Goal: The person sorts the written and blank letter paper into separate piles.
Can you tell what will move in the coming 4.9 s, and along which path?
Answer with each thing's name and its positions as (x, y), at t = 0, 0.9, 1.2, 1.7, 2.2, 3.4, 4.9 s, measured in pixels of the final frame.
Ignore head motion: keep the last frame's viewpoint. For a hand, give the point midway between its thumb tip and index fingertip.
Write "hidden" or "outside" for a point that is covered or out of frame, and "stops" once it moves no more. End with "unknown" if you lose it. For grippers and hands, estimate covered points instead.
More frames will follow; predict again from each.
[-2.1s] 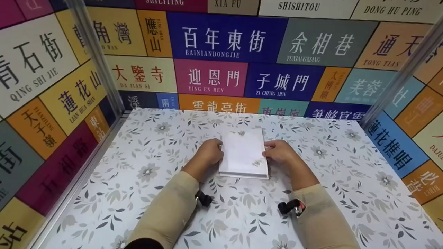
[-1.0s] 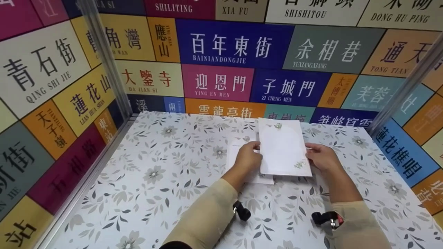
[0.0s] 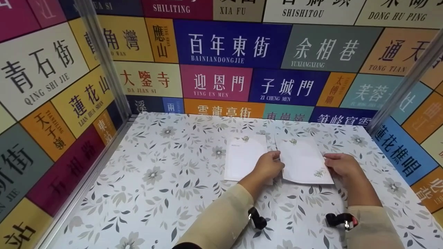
left hand: (286, 155) (284, 152) (271, 147) (244, 139) (238, 142) (243, 163) (233, 150)
right hand: (327, 154) (322, 147) (304, 143) (277, 142) (261, 147) (261, 163) (268, 152)

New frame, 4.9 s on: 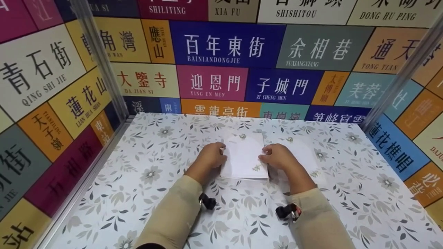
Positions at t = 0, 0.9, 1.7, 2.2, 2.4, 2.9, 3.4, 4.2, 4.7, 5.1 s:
written floral letter sheet: (244, 156) (228, 145) (195, 144) (189, 149) (189, 150) stops
left hand: (230, 149) (211, 142) (179, 141) (172, 144) (171, 145) (173, 144) (193, 142) (229, 142) (236, 145) (241, 160)
right hand: (265, 151) (253, 143) (220, 143) (212, 149) (212, 150) (216, 147) (234, 142) (268, 143) (269, 145) (261, 158)

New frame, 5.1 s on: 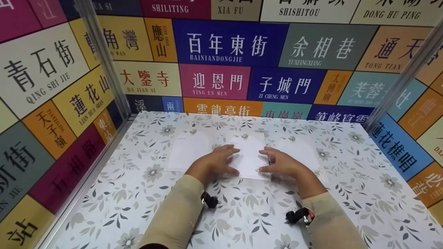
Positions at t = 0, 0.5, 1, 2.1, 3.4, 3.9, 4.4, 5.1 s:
written floral letter sheet: (247, 156) (247, 156) (247, 156) (247, 156) (247, 155) (244, 151) (235, 145) (204, 143)
left hand: (243, 159) (243, 163) (242, 162) (243, 159) (231, 149) (228, 146) (219, 141) (189, 139)

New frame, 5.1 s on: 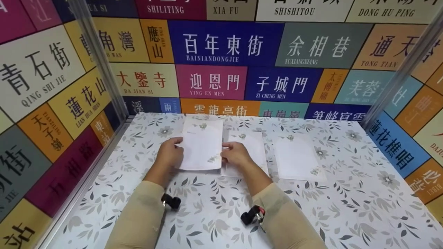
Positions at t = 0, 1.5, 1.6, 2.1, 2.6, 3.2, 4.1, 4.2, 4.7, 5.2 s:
written floral letter sheet: (201, 143) (188, 150) stops
left hand: (186, 140) (172, 142) (172, 141) (189, 136) (216, 138) (234, 141) (240, 161) stops
right hand: (226, 146) (214, 148) (215, 147) (232, 142) (257, 140) (270, 143) (262, 163) unknown

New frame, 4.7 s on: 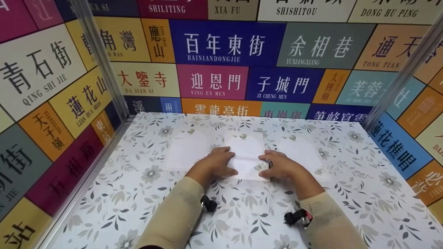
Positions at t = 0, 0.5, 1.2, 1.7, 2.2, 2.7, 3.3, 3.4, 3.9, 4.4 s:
blank floral letter sheet: (246, 156) (246, 156) (247, 156) (247, 153) (247, 154) (254, 149) (282, 146) (287, 148) (302, 150) (302, 156)
left hand: (240, 160) (238, 158) (237, 158) (234, 150) (230, 150) (236, 145) (262, 148) (269, 150) (287, 154) (287, 156)
right hand: (263, 162) (265, 161) (265, 161) (269, 150) (271, 153) (278, 149) (308, 148) (313, 149) (329, 152) (330, 157)

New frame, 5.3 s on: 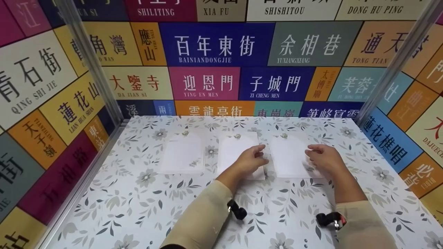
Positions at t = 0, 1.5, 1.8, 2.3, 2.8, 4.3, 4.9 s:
left hand: (271, 150) (234, 148) (237, 156) (236, 160) (236, 160) (231, 149) (225, 150)
right hand: (310, 145) (255, 149) (253, 158) (256, 164) (255, 164) (263, 148) (264, 152)

